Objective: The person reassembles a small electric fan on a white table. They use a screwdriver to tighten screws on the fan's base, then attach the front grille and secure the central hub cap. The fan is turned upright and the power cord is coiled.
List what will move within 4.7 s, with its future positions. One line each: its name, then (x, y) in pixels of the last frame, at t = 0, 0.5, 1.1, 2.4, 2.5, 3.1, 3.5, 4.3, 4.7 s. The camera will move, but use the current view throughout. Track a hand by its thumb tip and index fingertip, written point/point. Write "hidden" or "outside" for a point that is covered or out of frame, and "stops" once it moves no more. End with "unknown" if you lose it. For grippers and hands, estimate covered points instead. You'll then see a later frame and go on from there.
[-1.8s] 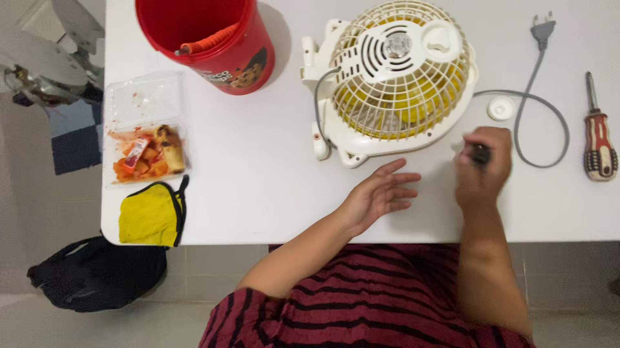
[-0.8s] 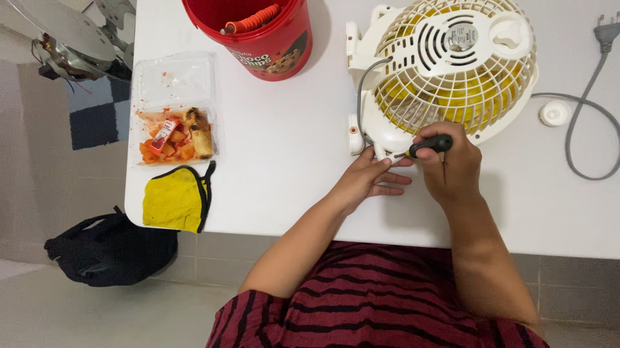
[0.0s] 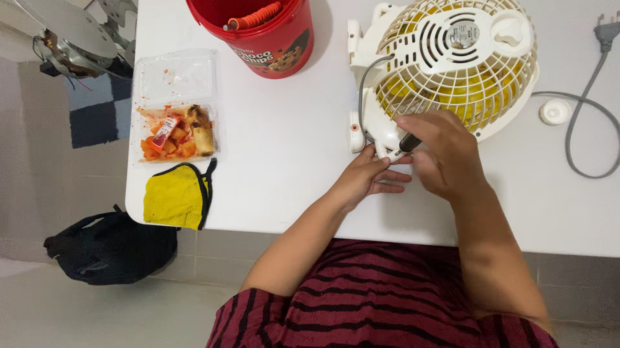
right hand: (420, 147)/(409, 125) (405, 137)/(407, 119) (394, 141)/(417, 123) (420, 146)/(431, 130) (408, 144)/(424, 130) (402, 150)/(417, 136) (408, 154)/(415, 142) (410, 154)/(420, 138) (406, 152)/(415, 137)

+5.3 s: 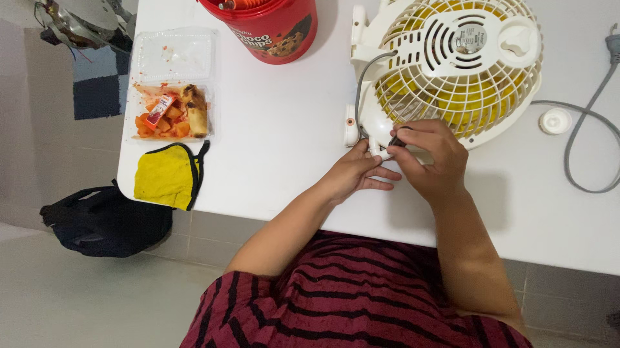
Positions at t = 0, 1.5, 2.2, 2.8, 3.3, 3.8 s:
right hand: (387, 143)/(404, 132) (387, 144)/(411, 127) (395, 145)/(407, 131) (395, 152)/(410, 133) (396, 160)/(397, 140) (386, 152)/(402, 133)

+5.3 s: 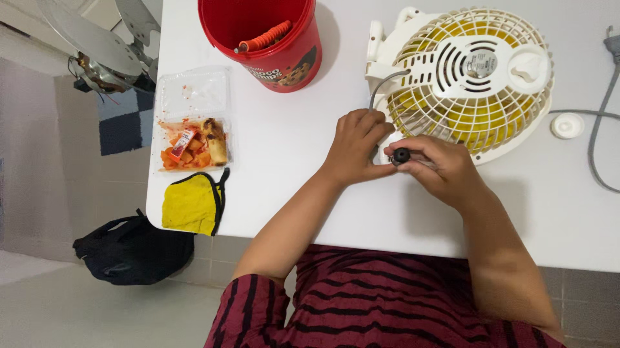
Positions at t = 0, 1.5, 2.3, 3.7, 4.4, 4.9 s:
right hand: (399, 164)/(396, 144) (400, 168)/(407, 146) (388, 143)/(405, 162) (398, 147)/(395, 161) (395, 138)/(404, 166) (412, 130)/(406, 158)

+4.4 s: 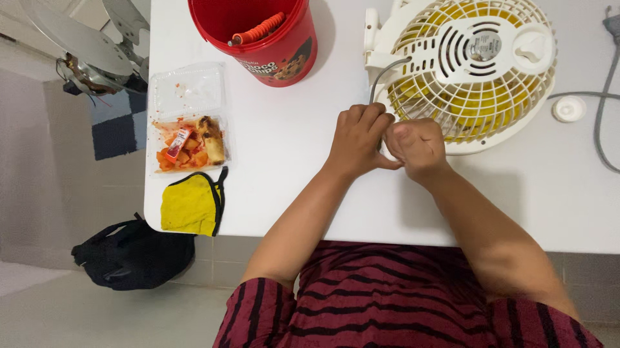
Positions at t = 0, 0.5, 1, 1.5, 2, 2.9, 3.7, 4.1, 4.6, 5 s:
right hand: (401, 128)/(410, 157) (418, 119)/(411, 149) (406, 142)/(403, 152) (388, 151)/(395, 160) (397, 128)/(398, 150) (398, 146)/(398, 151) (394, 138)/(410, 159) (404, 128)/(408, 155) (428, 123)/(413, 150) (415, 129)/(409, 154)

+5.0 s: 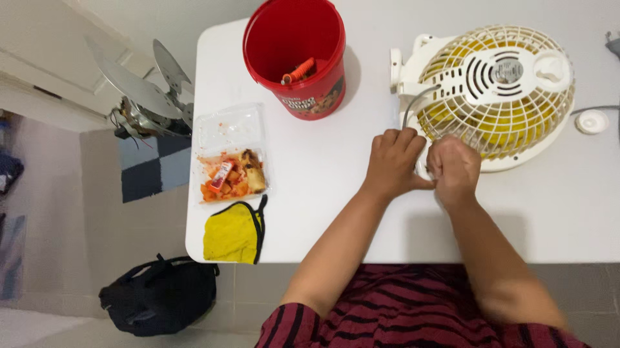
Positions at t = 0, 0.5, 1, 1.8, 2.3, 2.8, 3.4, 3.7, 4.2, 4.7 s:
black and yellow screwdriver: hidden (432, 172) (436, 171) (444, 169) hidden hidden hidden hidden (442, 159) (485, 178)
left hand: (432, 182)/(422, 144) (435, 181)/(423, 147) (431, 171)/(424, 143) (436, 174)/(427, 139) (438, 179)/(422, 144) (430, 181)/(421, 144) (434, 178)/(421, 147) (431, 180)/(422, 148) (435, 185)/(421, 150) (460, 191)/(453, 169)
right hand: (447, 144)/(442, 167) (431, 164)/(428, 179) (422, 150)/(428, 173) (430, 174)/(437, 166) (466, 162)/(460, 157) (455, 167)/(467, 165) (459, 176)/(461, 173) (458, 177)/(462, 177) (457, 169)/(459, 155) (484, 187)/(477, 172)

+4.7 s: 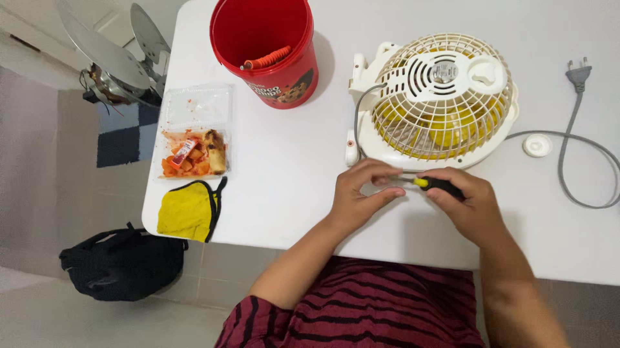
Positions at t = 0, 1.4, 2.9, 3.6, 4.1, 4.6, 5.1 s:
black and yellow screwdriver: (429, 184) (436, 189) (559, 169) (593, 151) (505, 178) (497, 181) (447, 147)
round white hub cap: (537, 145) (537, 145) (537, 145) (537, 145) (492, 172) (457, 196) (457, 196)
left hand: (401, 195)/(398, 173) (395, 175)/(395, 179) (367, 157)/(346, 120) (383, 166)/(381, 154) (387, 168)/(384, 156) (400, 158)/(399, 150) (406, 160)/(401, 144)
right hand: (427, 193)/(423, 177) (436, 192)/(441, 197) (560, 179)/(532, 171) (542, 161)/(559, 155) (489, 184)/(504, 174) (510, 193)/(522, 182) (439, 153)/(457, 127)

